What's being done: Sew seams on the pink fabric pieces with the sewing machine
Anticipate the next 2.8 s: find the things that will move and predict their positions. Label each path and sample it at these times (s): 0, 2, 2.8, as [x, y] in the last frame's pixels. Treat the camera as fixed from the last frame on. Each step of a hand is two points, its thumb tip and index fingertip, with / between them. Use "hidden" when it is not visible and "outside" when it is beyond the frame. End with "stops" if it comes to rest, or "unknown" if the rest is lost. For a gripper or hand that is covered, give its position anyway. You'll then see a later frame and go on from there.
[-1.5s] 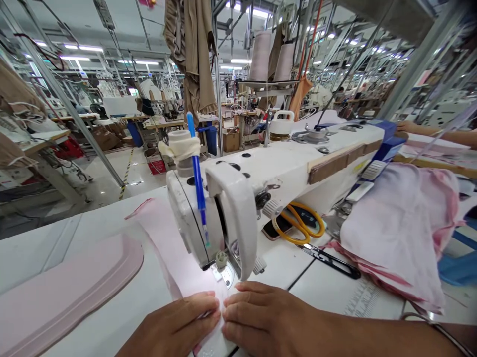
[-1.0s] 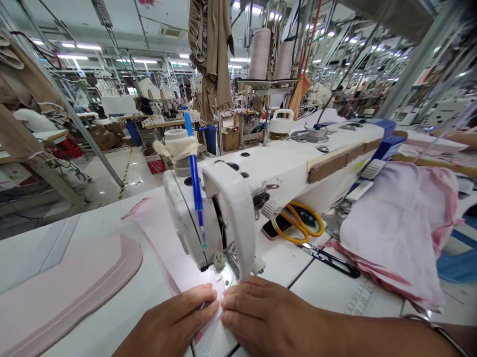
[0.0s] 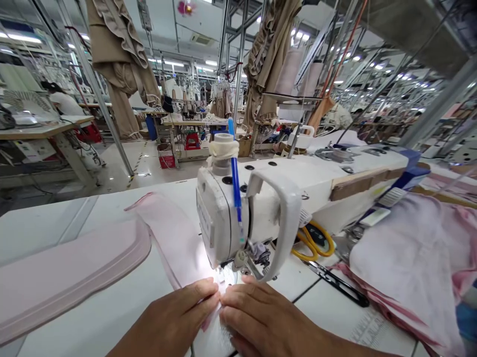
right hand: [232, 335]/[220, 317] [240, 303]/[230, 287] [240, 311]/[226, 293]

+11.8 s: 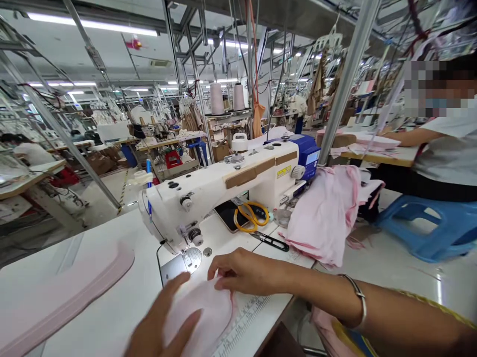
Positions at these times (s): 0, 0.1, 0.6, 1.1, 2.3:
pink fabric piece: [200, 315] [210, 316] [172, 320] [181, 309] [182, 305]
right hand: [218, 292]/[209, 284] [220, 290]/[209, 283] [216, 297]/[200, 305] [214, 293]/[203, 298] [211, 288]/[203, 289]

